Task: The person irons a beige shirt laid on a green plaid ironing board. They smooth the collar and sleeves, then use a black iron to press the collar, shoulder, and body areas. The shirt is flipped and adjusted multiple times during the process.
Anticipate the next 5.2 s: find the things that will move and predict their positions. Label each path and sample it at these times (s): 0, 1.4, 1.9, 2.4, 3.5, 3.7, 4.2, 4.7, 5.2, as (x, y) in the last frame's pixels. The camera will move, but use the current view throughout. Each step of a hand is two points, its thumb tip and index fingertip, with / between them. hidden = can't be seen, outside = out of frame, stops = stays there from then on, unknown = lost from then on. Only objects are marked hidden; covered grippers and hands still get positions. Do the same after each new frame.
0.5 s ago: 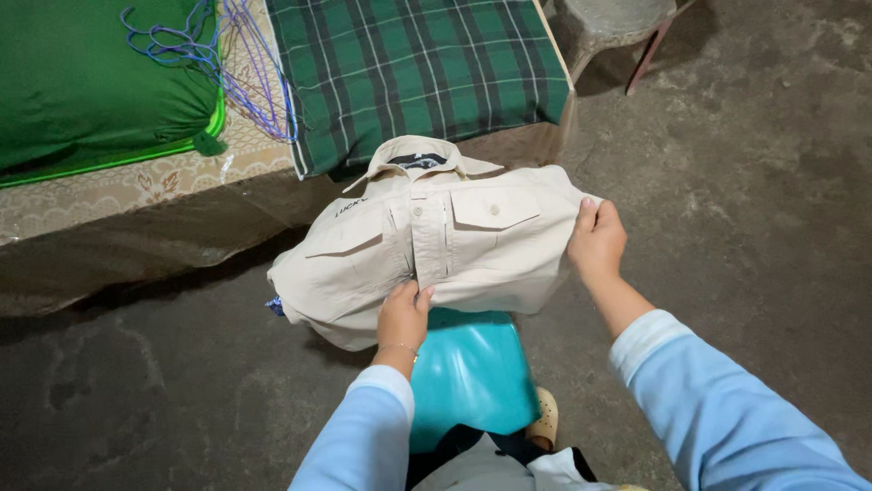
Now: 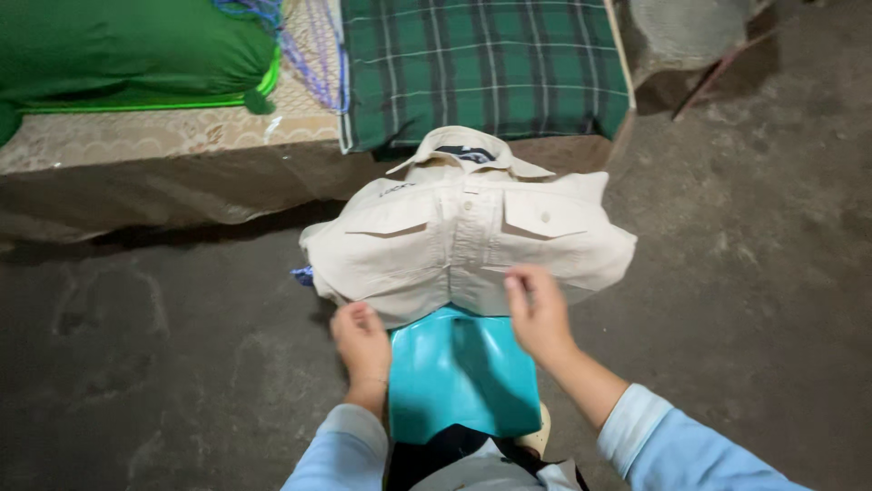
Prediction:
beige button-up shirt: (466, 239) (452, 252) (457, 251) (448, 258) (442, 258) (441, 261) (442, 254) (451, 253) (459, 246)
left hand: (369, 312)/(362, 306) (305, 269)/(300, 274) (303, 273)/(304, 274) (290, 282)/(298, 284) (309, 338)/(316, 336) (302, 307)/(313, 310) (285, 246)/(290, 250) (299, 246)/(308, 251) (334, 306)/(333, 297)
right hand: (512, 285)/(513, 276) (438, 287)/(444, 284) (443, 293)/(455, 282) (434, 299)/(434, 292) (434, 284)/(417, 279) (434, 289)/(422, 289) (438, 287)/(427, 291) (435, 291)/(435, 299) (446, 293)/(453, 292)

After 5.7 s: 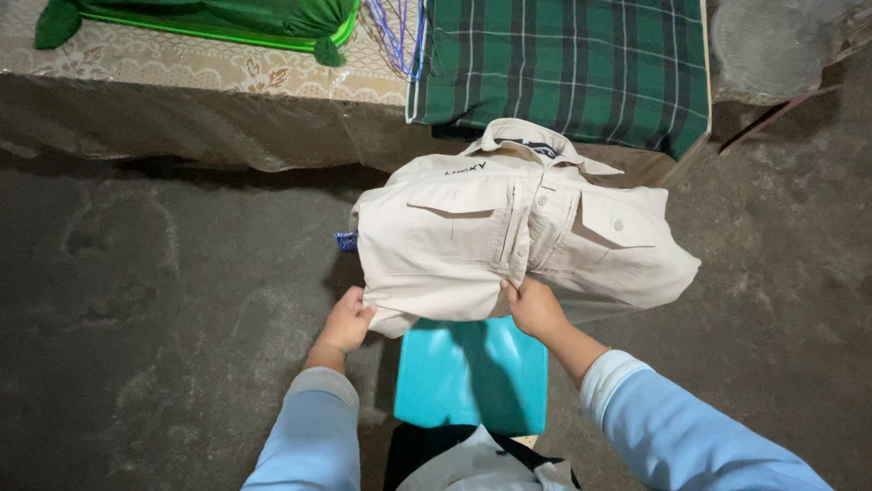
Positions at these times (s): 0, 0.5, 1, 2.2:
left hand: (375, 304)/(372, 297) (415, 289)/(411, 282) (509, 275)/(489, 273) (467, 282)/(464, 269)
right hand: (503, 282)/(507, 286) (509, 300)/(507, 296) (504, 298)/(512, 299) (539, 354)/(539, 337)

